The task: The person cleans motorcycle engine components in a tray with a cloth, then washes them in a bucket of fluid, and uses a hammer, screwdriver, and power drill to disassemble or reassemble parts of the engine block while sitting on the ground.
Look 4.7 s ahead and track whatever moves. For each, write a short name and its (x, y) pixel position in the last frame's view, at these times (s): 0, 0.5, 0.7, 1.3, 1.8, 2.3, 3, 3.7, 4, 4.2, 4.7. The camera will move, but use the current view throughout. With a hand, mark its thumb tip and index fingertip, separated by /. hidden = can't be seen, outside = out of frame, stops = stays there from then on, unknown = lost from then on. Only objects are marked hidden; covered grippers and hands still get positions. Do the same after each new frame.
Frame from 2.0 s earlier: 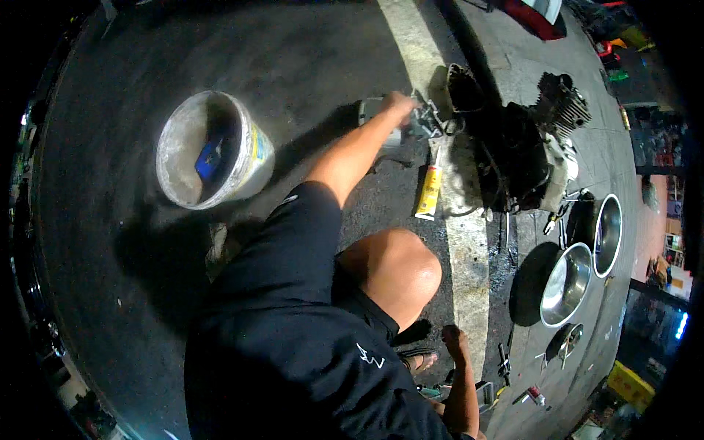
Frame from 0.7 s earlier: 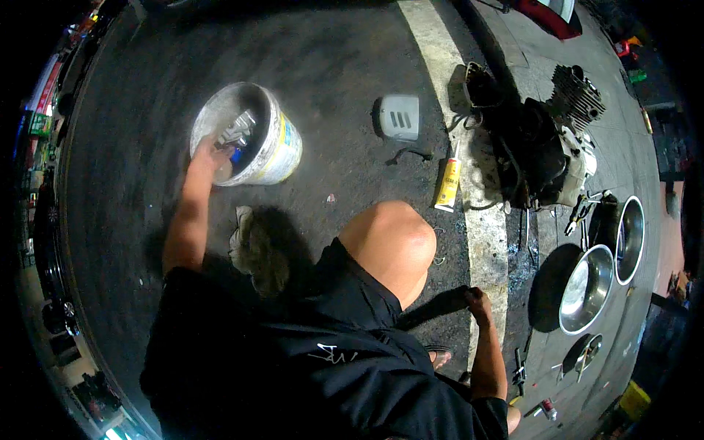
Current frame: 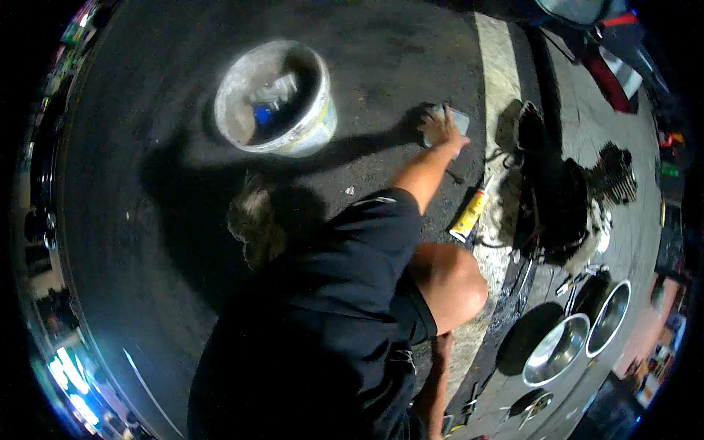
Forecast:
grey slotted metal cover: (447, 128) (441, 96) (313, 53) (271, 109) hidden hidden hidden hidden hidden hidden hidden
engine side cover with stator coil and wires: (530, 128) (530, 128) (530, 128) (530, 128) (530, 128) (522, 127) (506, 109) (254, 61) (251, 91) (256, 92) (264, 88)
left hand: (467, 141)/(443, 104) (441, 128)/(441, 66) (310, 91)/(307, 19) (257, 129)/(289, 108) (389, 105)/(395, 83) (516, 123)/(505, 121) (482, 101)/(477, 102) (217, 73)/(222, 74) (223, 99)/(227, 101) (226, 94)/(232, 95) (240, 83)/(242, 84)
right hand: (434, 323)/(443, 316) (444, 319)/(442, 315) (445, 303)/(442, 302) (441, 301)/(439, 302) (438, 309)/(437, 308) (415, 357)/(413, 356) (404, 354)/(406, 354) (443, 299)/(440, 298) (442, 306)/(440, 302) (438, 308)/(436, 306) (442, 301)/(439, 299)

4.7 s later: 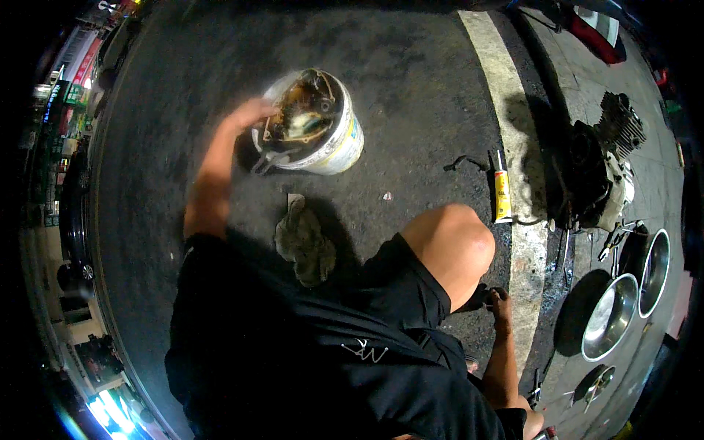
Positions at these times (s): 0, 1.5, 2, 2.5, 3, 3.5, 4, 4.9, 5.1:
yellow sealant tube: (503, 194) (493, 201) (478, 105) (483, 83) stops
long screwdriver: (567, 247) (567, 247) (567, 247) (567, 247) (567, 247) (567, 247) (564, 250) (565, 243) (572, 263)
left hand: (278, 110)/(278, 111) (488, 190)/(505, 187) (477, 90)/(489, 82) (536, 166)/(545, 157) (582, 223)/(588, 205) (574, 228)/(581, 213) (546, 227)/(539, 231) (551, 172)/(548, 167) (549, 169)/(547, 163)
right hand: (492, 291)/(489, 290) (463, 310)/(466, 308) (462, 309)/(463, 311) (567, 359)/(570, 357) (570, 321)/(573, 322) (575, 319)/(578, 318) (550, 271)/(554, 271) (523, 296)/(519, 301) (532, 324)/(529, 330)

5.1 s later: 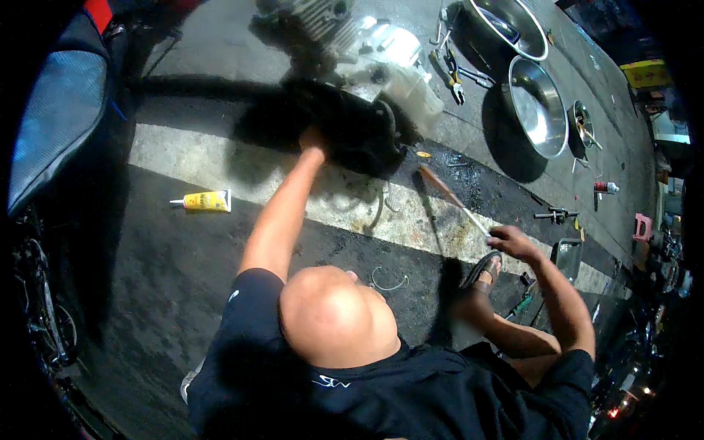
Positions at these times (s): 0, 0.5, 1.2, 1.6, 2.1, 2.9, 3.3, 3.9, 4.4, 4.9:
long screwdriver: (453, 200) (549, 196) stops
black cable with connector: hidden hidden hidden (411, 142) (438, 106) (421, 105) (401, 116) (447, 125) (437, 85) (419, 100)
left hand: (332, 132)/(324, 127) (341, 126)/(330, 117) (301, 129)/(296, 126) (427, 112)/(419, 106) (358, 86)/(347, 83) outside/(204, 15) (255, 120)/(255, 123) (392, 142)/(388, 141) (364, 128)/(350, 117) (342, 121)/(328, 121)
right hand: (487, 240)/(491, 240) (546, 218)/(548, 213) (503, 207)/(504, 195) (431, 143)/(421, 124) (464, 123)/(466, 118) (421, 123)/(414, 113) (405, 145)/(402, 140) (455, 88)/(452, 71) (397, 33)/(384, 29) (366, 62)/(343, 53)

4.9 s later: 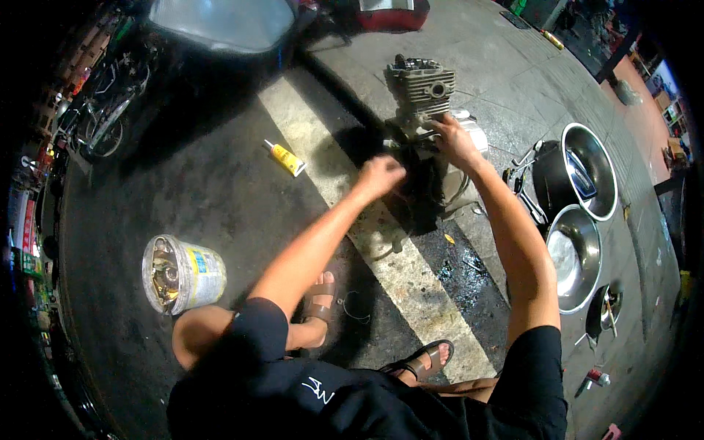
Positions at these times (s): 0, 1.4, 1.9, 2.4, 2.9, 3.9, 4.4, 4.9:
motorcycle engine block: (435, 143) (422, 142) (414, 167) (421, 177) (432, 181) (440, 218) (436, 220) (431, 224)
black cable with connector: (462, 185) (476, 162) stops
left hand: (401, 167)/(394, 162) (351, 83)/(366, 99) (328, 153)/(353, 169) (326, 185)/(352, 195) (338, 181)/(361, 190) (361, 240)/(378, 251) (362, 240)/(367, 246) (351, 138)/(367, 109)
right hand: (440, 138)/(428, 122) (458, 188)/(481, 155) (471, 191)/(474, 148) (466, 182)/(481, 161) (410, 192)/(426, 189) (435, 225)/(450, 218) (469, 212)/(469, 209) (285, 142)/(277, 118)

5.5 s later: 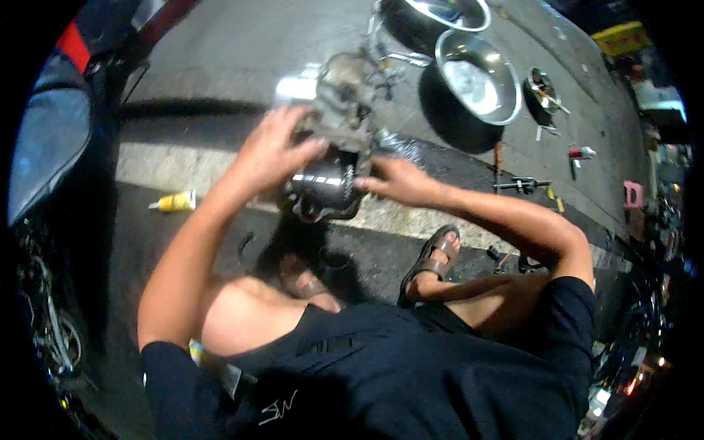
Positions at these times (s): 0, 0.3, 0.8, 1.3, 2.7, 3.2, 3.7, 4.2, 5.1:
long screwdriver: (497, 167) (497, 167) (497, 167) (497, 167) (470, 382) outside (399, 399) (383, 305) hidden
motorcycle engine block: (328, 134) (318, 120) (330, 108) (344, 117) (332, 148) (333, 134) (338, 135) (331, 136) (326, 133)
left hand: (316, 145)/(308, 110) (337, 170)/(332, 123) (343, 198)/(371, 153) (346, 204)/(352, 160) (361, 180)/(311, 145) (359, 180)/(311, 144) (361, 183)/(314, 149) (360, 181)/(310, 148) (362, 180)/(317, 146)
right hand: (355, 183)/(369, 172) (353, 181)/(369, 179) (348, 185)/(352, 184) (467, 146)/(472, 148) (540, 61)/(494, 116) (218, 235)/(274, 216) (141, 211)/(178, 198) (134, 154)/(164, 150) (204, 195)/(207, 159)

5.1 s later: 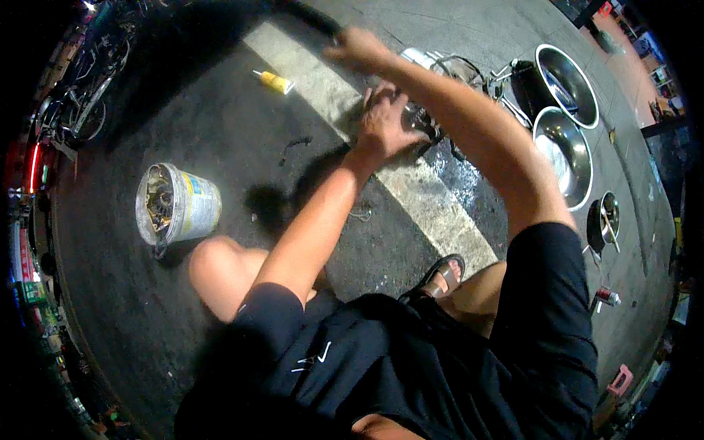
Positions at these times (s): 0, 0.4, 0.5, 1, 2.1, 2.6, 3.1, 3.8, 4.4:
long screwdriver: hidden hidden hidden hidden (511, 346) (511, 346) hidden hidden (533, 154)
motorcycle engine block: (418, 99) (417, 98) (420, 101) (398, 101) stops
rectangular metal tray: (521, 353) (521, 353) (521, 353) (521, 353) (518, 340) (527, 325) (496, 231) (474, 213) (474, 213)
left hand: (422, 134)/(408, 83) (408, 136)/(405, 85) (400, 135)/(403, 85) (395, 128)/(393, 91) (379, 111)/(391, 100) (364, 100)/(372, 87) (350, 97)/(361, 86) (396, 141)/(413, 130) (397, 147)/(406, 133)
right hand: (320, 48)/(337, 39) (427, 94)/(433, 87) (424, 135)/(434, 121) (474, 188)/(472, 184) (509, 358)/(504, 362) (512, 346)/(510, 347) (503, 266)/(504, 261) (518, 251)/(523, 251) (521, 138)/(505, 143)

